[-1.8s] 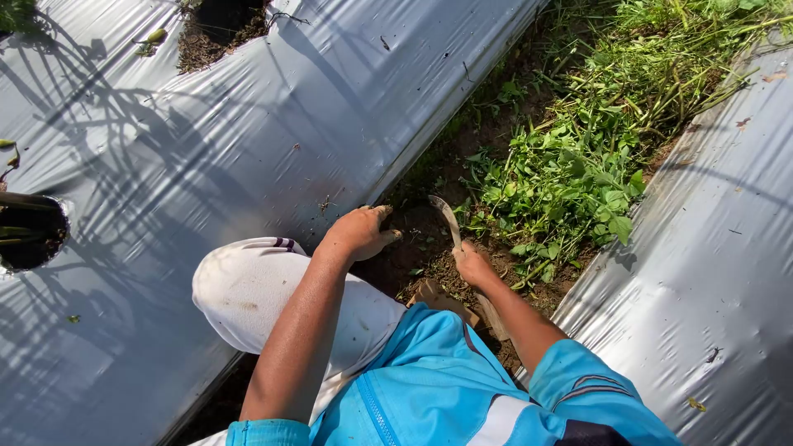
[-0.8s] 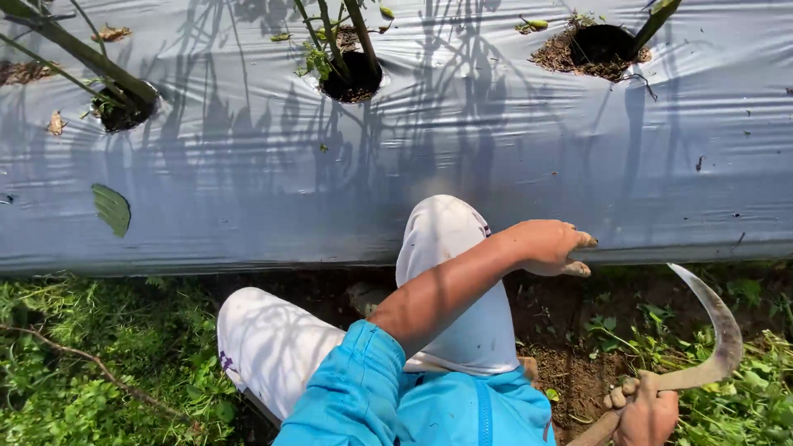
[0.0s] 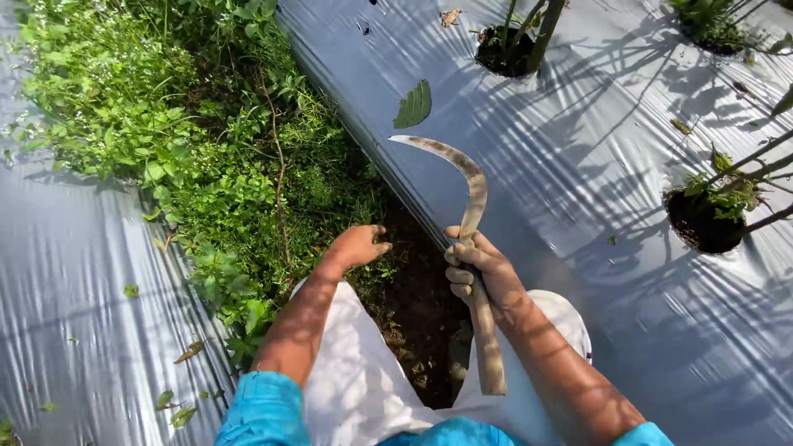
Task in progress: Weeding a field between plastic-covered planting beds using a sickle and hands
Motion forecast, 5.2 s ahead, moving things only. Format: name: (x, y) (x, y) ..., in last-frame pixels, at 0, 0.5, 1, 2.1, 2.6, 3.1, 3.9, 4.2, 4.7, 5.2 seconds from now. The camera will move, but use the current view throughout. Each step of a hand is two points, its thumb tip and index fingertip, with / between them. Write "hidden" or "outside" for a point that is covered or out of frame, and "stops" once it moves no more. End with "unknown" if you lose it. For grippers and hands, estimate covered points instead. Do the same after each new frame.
sickle with wooden handle: (467, 238) (407, 199) (446, 222) (423, 210) (410, 217) (415, 215) (411, 209) (414, 205) (415, 211) (411, 212)
bundle of dry branches: (280, 167) (280, 167) (280, 167) (280, 167) (191, 250) (260, 175) (260, 175) (260, 175) (269, 216) (284, 270)
left hand: (389, 244)/(386, 230) (312, 280)/(306, 269) (284, 341)/(273, 324) (279, 242)/(294, 231) (240, 289)/(254, 272) (266, 264)/(264, 269) (325, 232)/(352, 209) (297, 224)/(323, 206) (295, 229)/(288, 230) (339, 290)/(337, 304)
right hand: (460, 250)/(452, 234) (394, 211)/(393, 196) (436, 237)/(430, 216) (416, 224)/(411, 211) (405, 231)/(400, 219) (411, 228)/(407, 215) (404, 220)/(404, 210) (405, 216)/(406, 207) (406, 223)/(405, 211) (405, 228)/(402, 213)

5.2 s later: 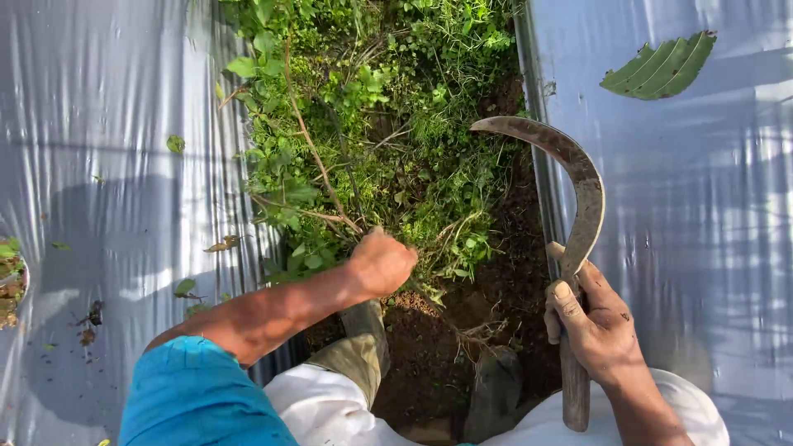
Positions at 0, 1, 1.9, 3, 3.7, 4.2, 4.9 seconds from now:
sickle with wooden handle: (572, 263) (559, 232) (547, 253) (568, 259) (576, 270) (572, 258) (576, 242)
bundle of dry branches: (359, 232) (360, 119) (358, 150) (327, 188) (267, 103) (369, 110) (438, 107)
left hand: (404, 262)/(395, 277) (346, 123)/(391, 90) (387, 131)/(391, 142) (358, 202)/(342, 161) (290, 114)/(246, 97) (381, 124)/(367, 122) (453, 128)/(420, 103)
right hand: (555, 286)/(552, 248) (542, 247)/(545, 220) (530, 273)/(529, 240) (550, 282)/(553, 246) (558, 294)/(560, 253) (553, 282)/(556, 245) (555, 261)/(557, 234)

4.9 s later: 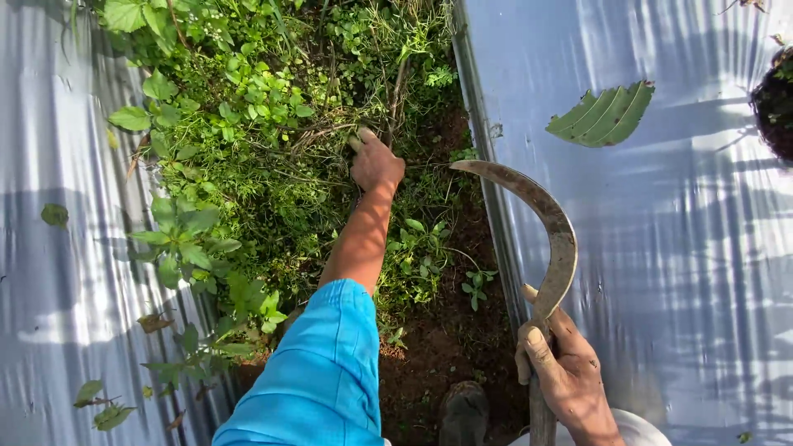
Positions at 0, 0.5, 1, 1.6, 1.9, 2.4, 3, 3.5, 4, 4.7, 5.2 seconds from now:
sickle with wooden handle: (546, 305) (556, 323) (565, 310) (552, 296) (538, 310) (585, 336) (571, 347) (463, 338) (461, 302) (480, 315) (480, 315)
bundle of dry branches: (387, 136) (309, 137) (282, 193) (296, 171) (282, 218) (153, 224) (305, 335) (369, 299) (412, 237) (709, 399) outside
left hand: (404, 158)/(367, 133) (310, 154)/(314, 111) (298, 193)/(304, 195) (327, 178)/(319, 150) (314, 215)/(316, 208) (195, 227)/(167, 197) (360, 366)/(347, 337) (396, 331)/(398, 310) (423, 269)/(430, 234) (695, 434)/(707, 404) outside
right hand: (529, 330)/(525, 292) (544, 361)/(539, 309) (548, 342)/(548, 294) (534, 320)/(535, 280) (525, 345)/(522, 297) (582, 390)/(582, 346) (574, 415)/(577, 370) (459, 374)/(471, 331) (462, 341)/(482, 311) outside/(730, 421) outside

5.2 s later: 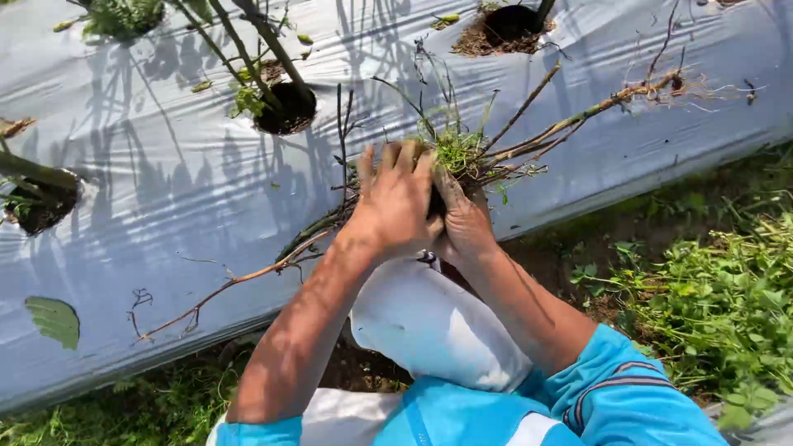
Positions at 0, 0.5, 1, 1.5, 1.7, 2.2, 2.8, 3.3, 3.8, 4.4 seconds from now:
sickle with wooden handle: (284, 330) (284, 330) (284, 330) (284, 330) (284, 330) (284, 330) (297, 321) (291, 344) (183, 295) (154, 316)
bundle of dry branches: (440, 173) outside outside outside outside hidden hidden hidden hidden hidden
left hand: (439, 229)/(429, 159) (584, 236)/(621, 203) (527, 222)/(535, 199) (377, 194)/(372, 142) (270, 299)/(279, 259) outside outside outside (262, 442)/(245, 437) (154, 366)/(103, 385)
right hand: (434, 195)/(428, 174) (789, 253)/(764, 231) outside (549, 234)/(543, 194) (429, 280)/(415, 218) (307, 354)/(296, 334) (330, 327)/(321, 312) (317, 350)/(303, 330) (216, 297)/(206, 279) (183, 324)/(181, 308)

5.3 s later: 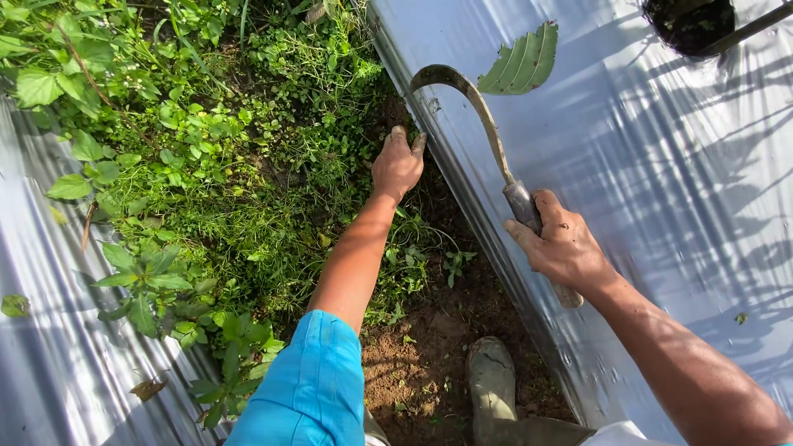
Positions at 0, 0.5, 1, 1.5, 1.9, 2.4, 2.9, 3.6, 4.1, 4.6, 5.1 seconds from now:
sickle with wooden handle: (509, 181) (508, 203) (515, 197) (519, 240) (513, 196) (486, 206) (506, 196) (518, 162) stops
left hand: (423, 135)/(400, 129) (402, 153)/(397, 148) (435, 177)/(420, 166) (401, 198)/(405, 192) (438, 177)/(393, 131) (403, 179)/(404, 173) (380, 202)/(380, 205) (397, 153)/(398, 147) (389, 192)/(392, 178) (413, 182)/(408, 162) (422, 174)/(420, 170)
right hand: (513, 226)/(527, 213) (518, 241)/(530, 222) (524, 238)/(537, 222) (533, 271)/(542, 256) (520, 240)/(535, 224) (493, 242)/(509, 219) (517, 246)/(534, 229) (520, 205)/(528, 190) stops

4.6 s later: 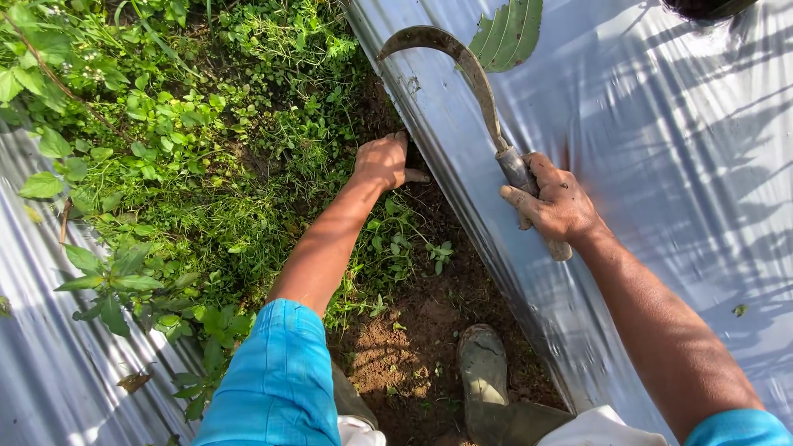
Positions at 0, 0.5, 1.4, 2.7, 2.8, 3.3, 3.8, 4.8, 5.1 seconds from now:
sickle with wooden handle: (502, 145) (501, 144) (501, 146) (498, 145) (496, 149) (500, 146) (505, 147) (432, 326) (413, 342)
left hand: (401, 167)/(396, 145) (407, 159)/(407, 154) (341, 157)/(338, 138) (359, 205)/(355, 216) (371, 237)/(367, 248) (427, 243)/(445, 226) (328, 258)/(335, 238) (381, 242)/(379, 243) (357, 299)/(363, 283)
right hand: (502, 192)/(516, 178) (502, 189)/(514, 176) (502, 190)/(515, 176) (501, 191)/(516, 177) (500, 192)/(514, 178) (503, 191)/(522, 186) (504, 191)/(528, 188) (419, 349)/(427, 356) (405, 366)/(410, 369)

